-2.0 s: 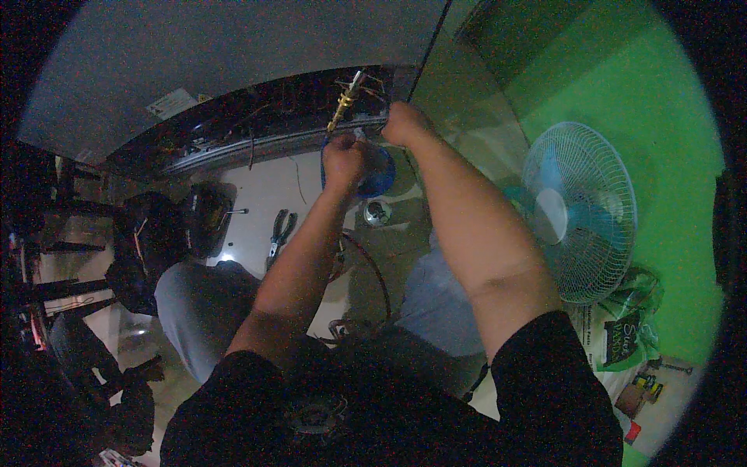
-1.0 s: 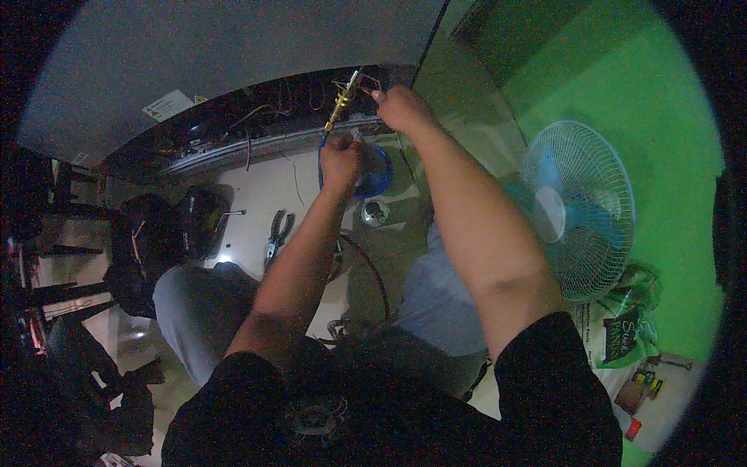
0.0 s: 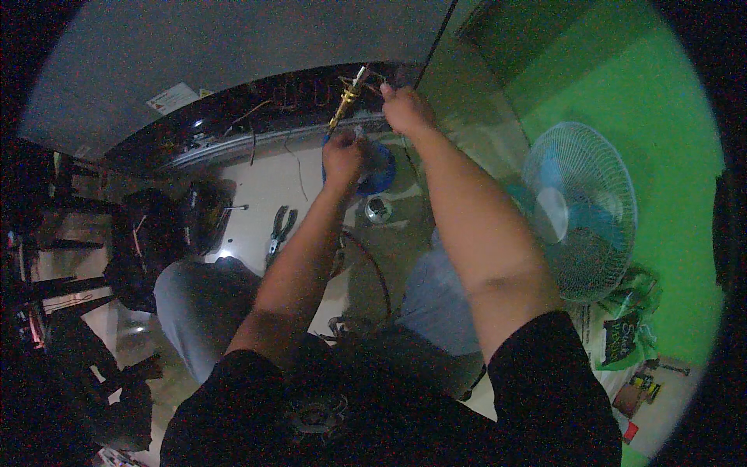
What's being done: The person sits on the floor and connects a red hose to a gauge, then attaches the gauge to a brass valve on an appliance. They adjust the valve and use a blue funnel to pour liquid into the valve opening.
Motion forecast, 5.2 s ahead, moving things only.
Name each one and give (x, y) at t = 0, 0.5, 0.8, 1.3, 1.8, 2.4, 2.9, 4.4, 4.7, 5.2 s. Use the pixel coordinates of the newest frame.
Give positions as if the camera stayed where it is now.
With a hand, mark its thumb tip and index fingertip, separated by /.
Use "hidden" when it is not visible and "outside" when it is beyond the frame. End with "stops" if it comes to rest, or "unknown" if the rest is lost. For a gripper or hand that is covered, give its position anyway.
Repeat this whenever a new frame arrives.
gray cloth rag: (363, 145) (362, 143) (363, 144) (362, 147) (362, 155) (359, 152) (359, 155) (360, 157) (334, 161) (271, 173)
thin copper tube: (383, 81) (382, 80) (387, 93) (387, 93) (387, 93) (387, 93) (387, 93) (386, 85) (388, 92) (387, 97)
left hand: (360, 140)/(359, 142) (360, 139)/(358, 141) (357, 141)/(356, 142) (357, 140)/(353, 141) (352, 142)/(350, 146) (354, 145)/(351, 143) (335, 139)/(342, 142) (356, 149)/(350, 146) (355, 153)/(349, 146) (243, 122)/(228, 117)
right hand: (385, 84)/(397, 106) (381, 82)/(392, 107) (378, 125)/(397, 133) (373, 136)/(375, 133) (381, 158)/(379, 157) (374, 162)/(373, 162) (374, 149)/(367, 143) (383, 121)/(378, 120) (384, 133)/(382, 127) (381, 131)/(381, 129)

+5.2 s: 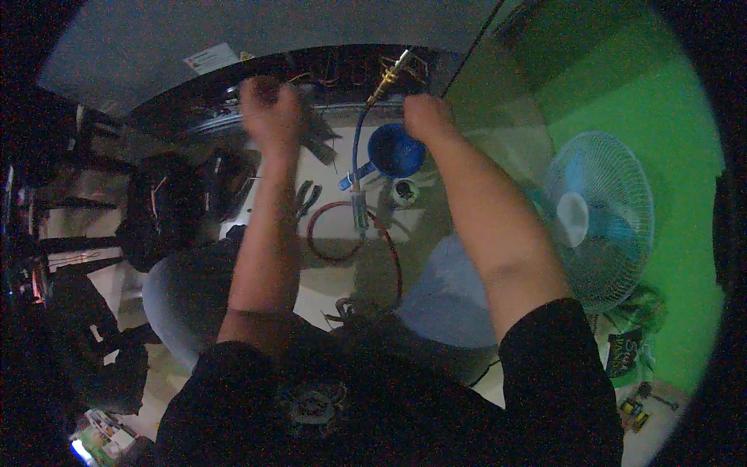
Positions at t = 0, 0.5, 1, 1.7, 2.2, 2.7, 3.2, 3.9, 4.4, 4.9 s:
gray cloth rag: (315, 132) (275, 158) (280, 155) stops
left hand: (286, 87)/(271, 81) (258, 139)/(257, 137) (366, 212)/(366, 206) (395, 151)/(397, 139) (396, 130)/(393, 117) (398, 131)/(391, 123) (383, 132)/(373, 106) (389, 147)/(380, 135) (384, 145)/(376, 130) (393, 134)/(397, 123)
right hand: (414, 114)/(414, 113) (409, 114)/(408, 114) (409, 107)/(406, 106) (412, 115)/(409, 112) (409, 114)/(407, 111) (404, 112)/(403, 109) (413, 114)/(410, 112) (403, 109)/(404, 108) (412, 108)/(405, 106) (412, 120)/(398, 113)

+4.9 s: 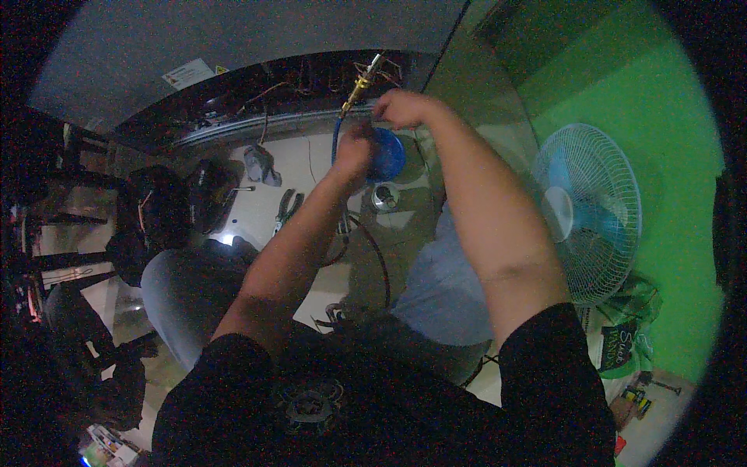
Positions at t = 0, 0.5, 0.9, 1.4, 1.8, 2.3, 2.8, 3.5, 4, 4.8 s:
left hand: (371, 139)/(376, 128) (367, 141)/(369, 126) (366, 142)/(368, 124) (365, 131)/(367, 129) (368, 138)/(369, 137) (378, 140)/(373, 128) (395, 120)/(392, 114) (395, 119)/(394, 117) (392, 118)/(390, 117) (386, 127)/(386, 123)
right hand: (389, 124)/(376, 117) (371, 130)/(365, 129) (369, 128)/(371, 129) (370, 62)/(379, 84) (370, 55)/(381, 76) (391, 109)/(402, 115) (390, 77)/(401, 83) (393, 74)/(398, 86) (390, 77)/(396, 82) (392, 83)/(396, 98)

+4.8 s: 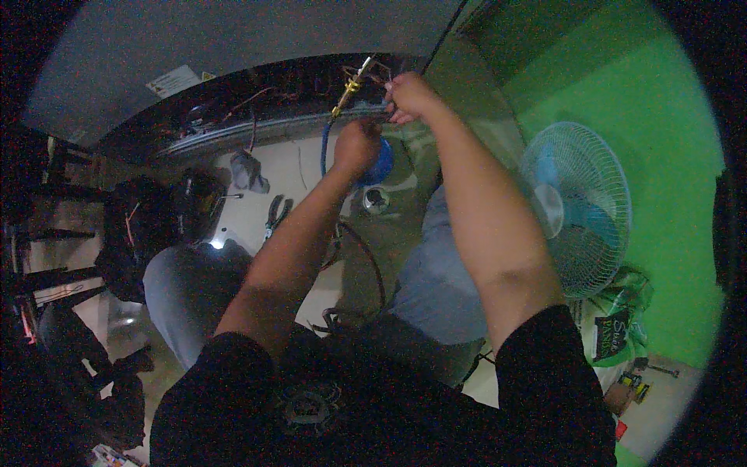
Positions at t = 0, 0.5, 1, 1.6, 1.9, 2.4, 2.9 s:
left hand: (376, 130)/(376, 127) (367, 147)/(363, 146) (368, 150)/(365, 149) (367, 150)/(357, 147) (365, 149)/(354, 146) (365, 151)/(357, 145) (366, 150)/(363, 132)
right hand: (382, 85)/(386, 100) (387, 108)/(393, 111) (378, 93)/(397, 109) (381, 90)/(395, 102) (378, 92)/(392, 102) (376, 111)/(393, 117) (364, 118)/(377, 120)

